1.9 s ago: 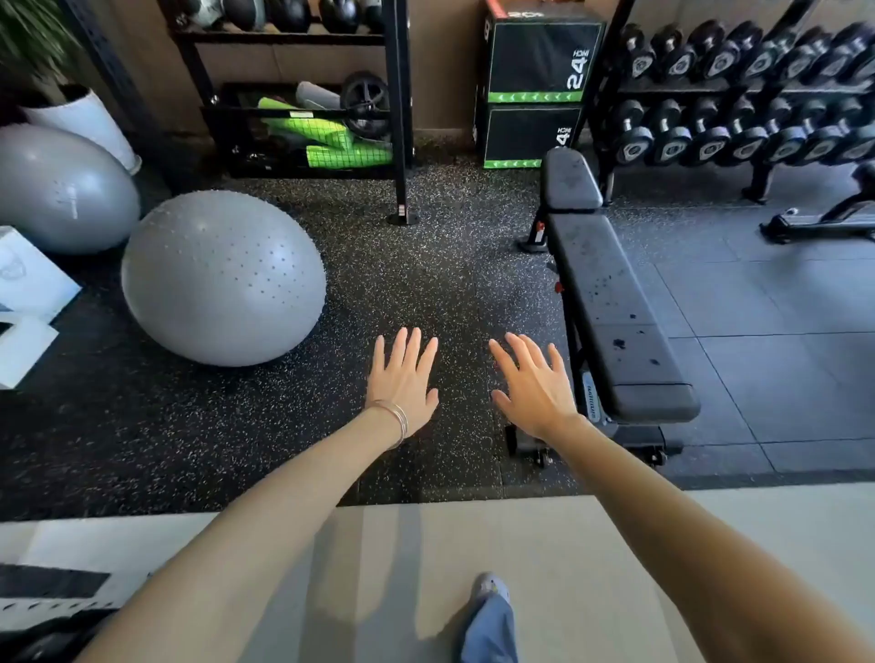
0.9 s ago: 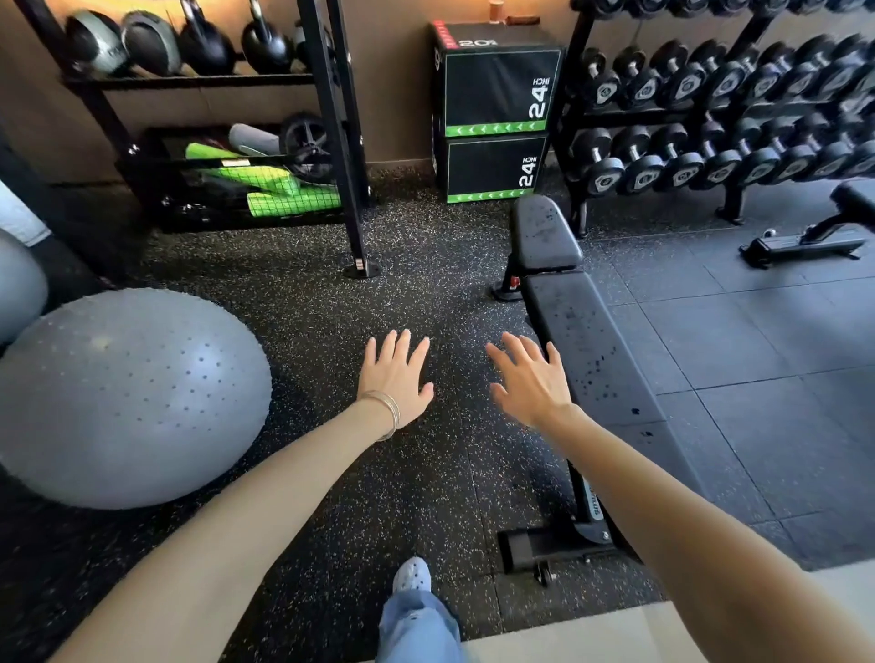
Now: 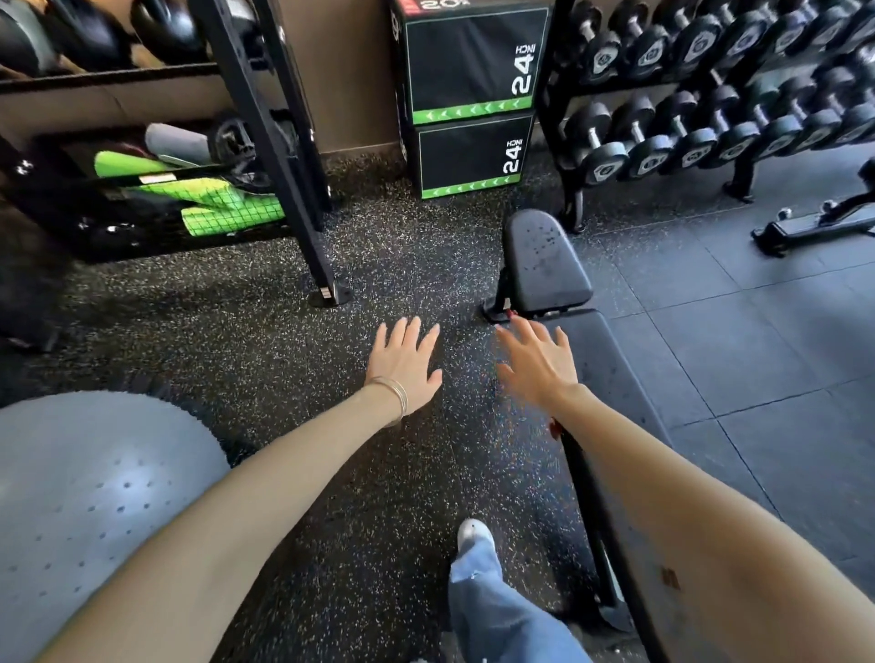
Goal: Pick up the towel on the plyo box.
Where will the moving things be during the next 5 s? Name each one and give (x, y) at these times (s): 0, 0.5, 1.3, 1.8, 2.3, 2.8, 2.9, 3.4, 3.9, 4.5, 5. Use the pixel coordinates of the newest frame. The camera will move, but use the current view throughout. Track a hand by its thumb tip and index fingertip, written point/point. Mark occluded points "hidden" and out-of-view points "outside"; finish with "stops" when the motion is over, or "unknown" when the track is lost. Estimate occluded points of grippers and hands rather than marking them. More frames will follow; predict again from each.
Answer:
left hand: (440, 364)/(433, 318) (438, 248)/(430, 217) (436, 138)/(435, 118) (458, 85)/(455, 68) (453, 46)/(453, 32) (453, 23)/(454, 11) (459, 21)/(460, 8) outside outside outside outside
right hand: (498, 362)/(498, 320) (481, 252)/(478, 223) (469, 137)/(471, 117) (485, 82)/(487, 64) (480, 51)/(482, 36) (480, 33)/(483, 20) (485, 28)/(488, 16) (510, 1)/outside outside outside outside

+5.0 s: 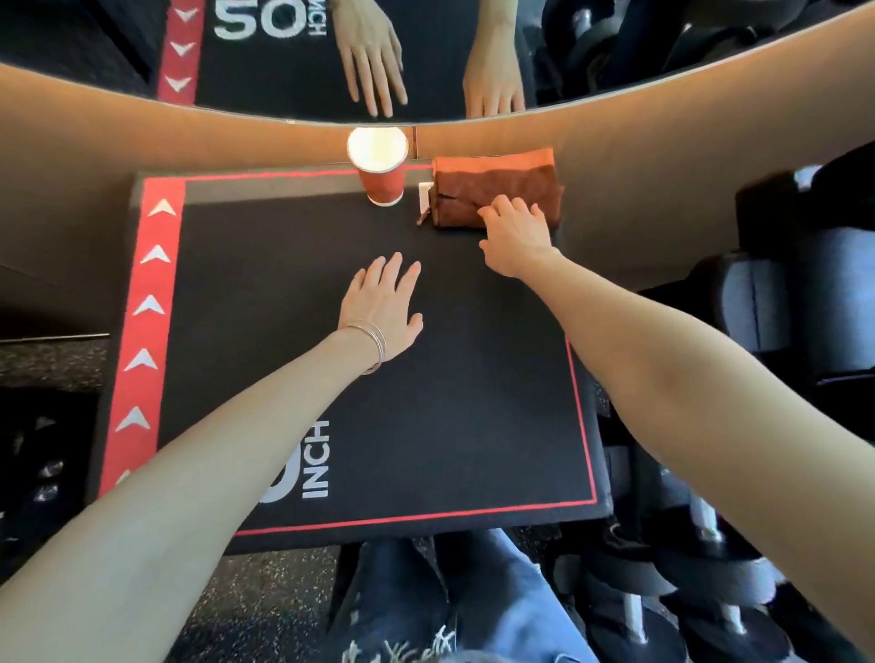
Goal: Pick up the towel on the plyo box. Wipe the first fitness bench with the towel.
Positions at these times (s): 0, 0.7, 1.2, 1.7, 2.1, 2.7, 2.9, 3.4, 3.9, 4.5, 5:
reddish-brown towel: (494, 189) (487, 199) (484, 264) (452, 403) (430, 464) outside outside outside outside outside outside
left hand: (419, 307)/(414, 255) (424, 277)/(422, 221) (406, 309)/(415, 254) (374, 388)/(413, 344) (371, 446)/(425, 418) outside outside outside outside outside outside
right hand: (484, 237)/(486, 207) (489, 218)/(480, 174) (472, 291)/(478, 255) (422, 427)/(448, 392) (399, 506)/(426, 480) outside outside outside outside outside outside

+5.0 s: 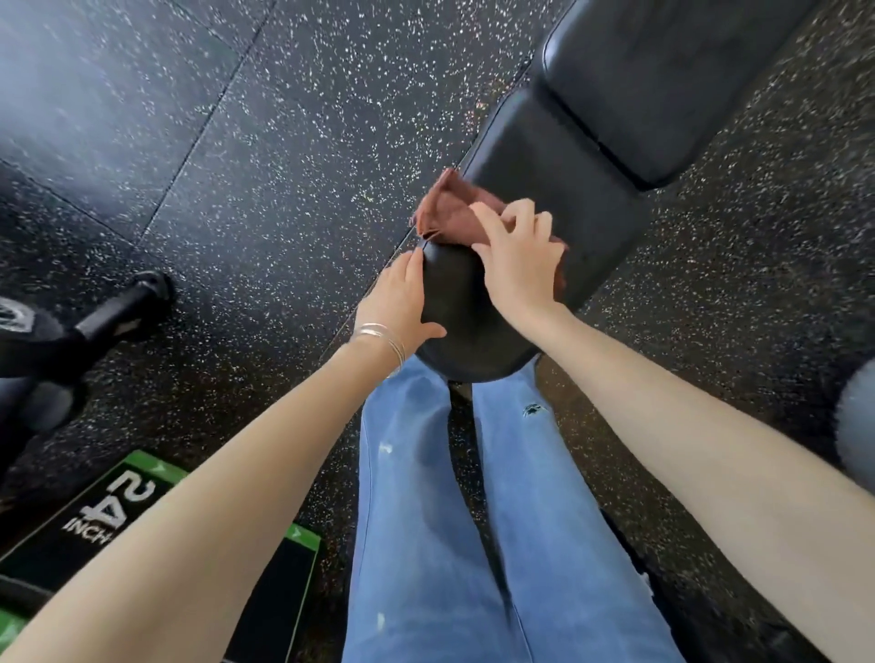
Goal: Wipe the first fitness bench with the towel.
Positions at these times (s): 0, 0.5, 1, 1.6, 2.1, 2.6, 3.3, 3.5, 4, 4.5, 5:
reddish-brown towel: (473, 219) (459, 205) (510, 118) (529, 93) (593, 199) (479, 333) (446, 352) (447, 262) (449, 255) (503, 250) (579, 132)
left hand: (443, 327)/(414, 245) (442, 327)/(412, 253) (480, 252)/(440, 182) (476, 238)/(441, 180) (473, 250)/(444, 178) (439, 245)/(441, 191) (402, 250)/(436, 215) (383, 274)/(410, 242) (400, 268)/(416, 237) (452, 250)/(451, 197) (522, 206)/(470, 134)
right hand: (481, 239)/(479, 204) (479, 214)/(462, 185) (536, 126)/(525, 93) (554, 94)/(534, 65) (615, 210)/(607, 178) (499, 357)/(490, 315) (471, 365)/(445, 333) (475, 262)/(448, 229) (481, 269)/(455, 228) (519, 280)/(511, 242) (598, 151)/(592, 117)

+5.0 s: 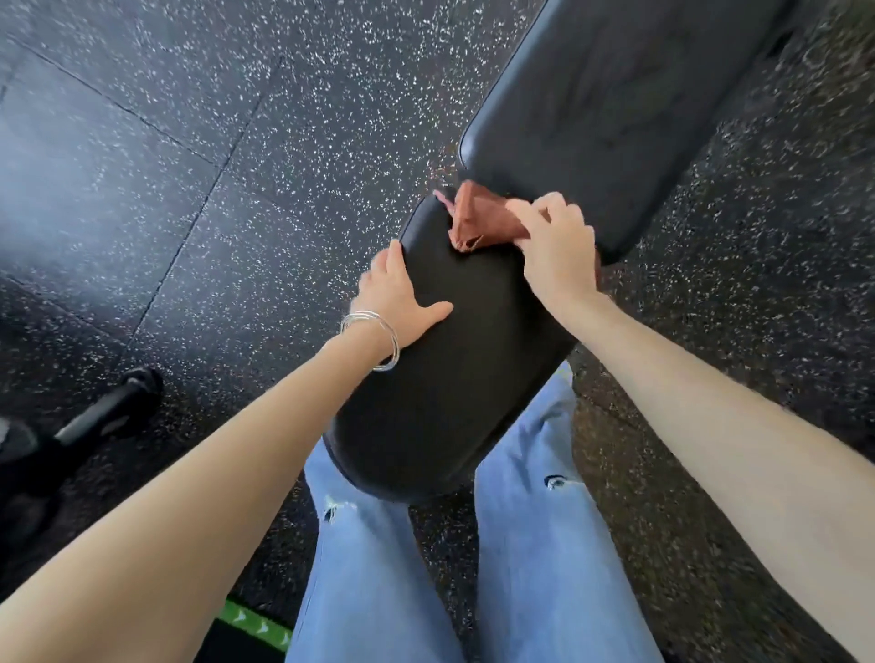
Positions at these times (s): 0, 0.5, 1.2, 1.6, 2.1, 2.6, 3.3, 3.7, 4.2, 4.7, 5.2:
reddish-brown towel: (503, 223) (562, 169) (556, 227) (464, 161) (523, 185) (602, 225) (613, 234) (492, 146) outside outside (663, 87)
left hand: (449, 303)/(390, 237) (464, 254)/(389, 227) (482, 223)/(420, 181) (475, 210)/(415, 182) (481, 218)/(416, 185) (488, 219)/(419, 185) (486, 208)/(427, 184) (491, 209)/(439, 182) (517, 143)/(454, 118) (534, 106)/(473, 94) (530, 110)/(477, 88)
right hand: (525, 239)/(513, 207) (598, 178)/(573, 150) (576, 248)/(568, 215) (468, 172)/(439, 133) (524, 193)/(493, 175) (626, 224)/(595, 226) (646, 232)/(609, 235) (497, 131)/(456, 135) outside outside (684, 71)/(630, 99)

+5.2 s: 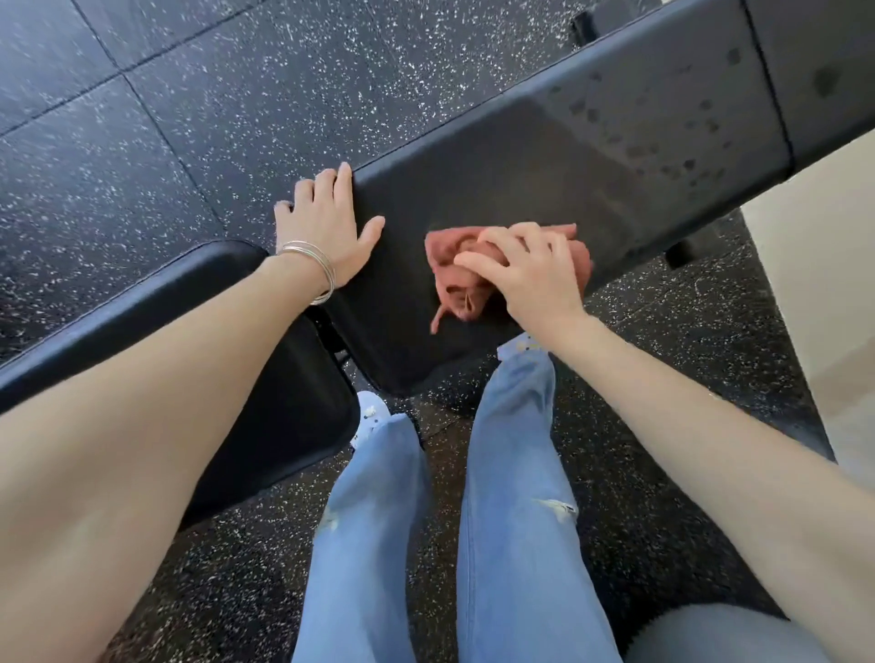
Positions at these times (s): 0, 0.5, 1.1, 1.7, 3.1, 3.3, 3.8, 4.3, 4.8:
reddish-brown towel: (492, 267) (438, 352) (493, 350) (630, 217) (633, 153) (578, 126) (715, 24) (659, 76) (745, 110)
left hand: (376, 214)/(339, 162) (369, 205)/(340, 163) (383, 205)/(338, 162) (470, 153)/(427, 115) (467, 145)/(438, 111) (472, 147)/(438, 110) (485, 148)/(446, 106) (560, 111)/(521, 67) (626, 77)/(584, 35)
right hand: (509, 265)/(467, 258) (436, 350)/(407, 358) (490, 350)/(471, 369) (646, 217)/(601, 211) (657, 164)/(611, 149) (599, 130)/(560, 112) (748, 43)/(720, 1) (688, 67)/(632, 61) (768, 131)/(730, 96)

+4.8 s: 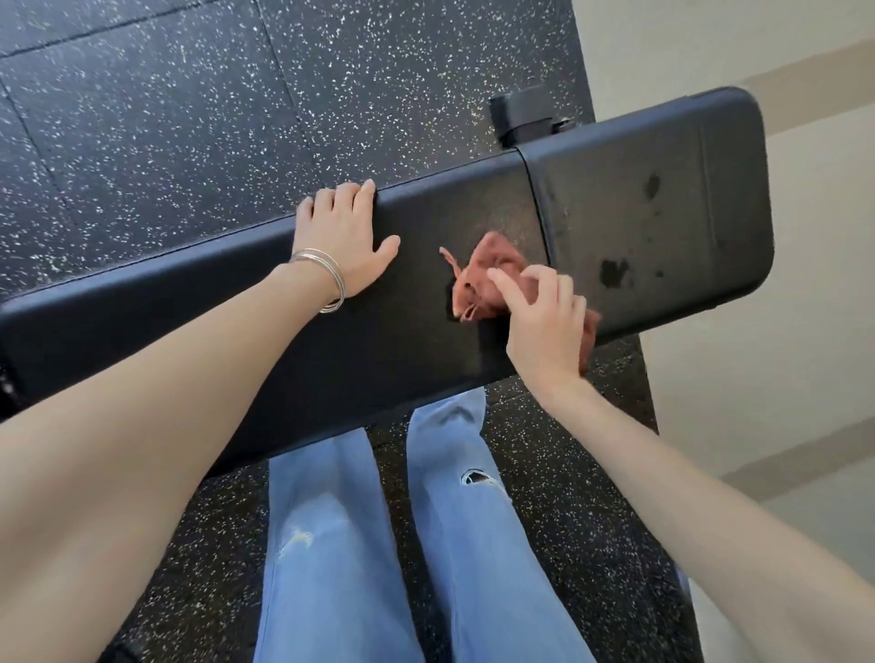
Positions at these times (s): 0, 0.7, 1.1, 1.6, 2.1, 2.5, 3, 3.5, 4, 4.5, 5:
reddish-brown towel: (514, 290) (546, 262) (456, 367) (520, 349) (593, 291) (634, 252) (621, 264) (615, 133) (597, 195) (626, 126) (657, 275)
left hand: (393, 234)/(364, 179) (400, 236)/(374, 176) (395, 249)/(378, 176) (393, 252)/(379, 178) (402, 236)/(386, 170) (477, 205)/(450, 149) (530, 188)/(503, 134) (520, 179)/(495, 138) (502, 185)/(478, 143) (528, 181)/(506, 131) (573, 179)/(558, 119)
right hand: (533, 315)/(501, 273) (567, 291)/(533, 245) (453, 403)/(445, 350) (514, 382)/(523, 334) (586, 326)/(607, 286) (659, 266)/(640, 228) (631, 288)/(608, 248) (627, 135)/(592, 100) (607, 201)/(566, 189) (634, 121)/(600, 93) (666, 291)/(642, 258)

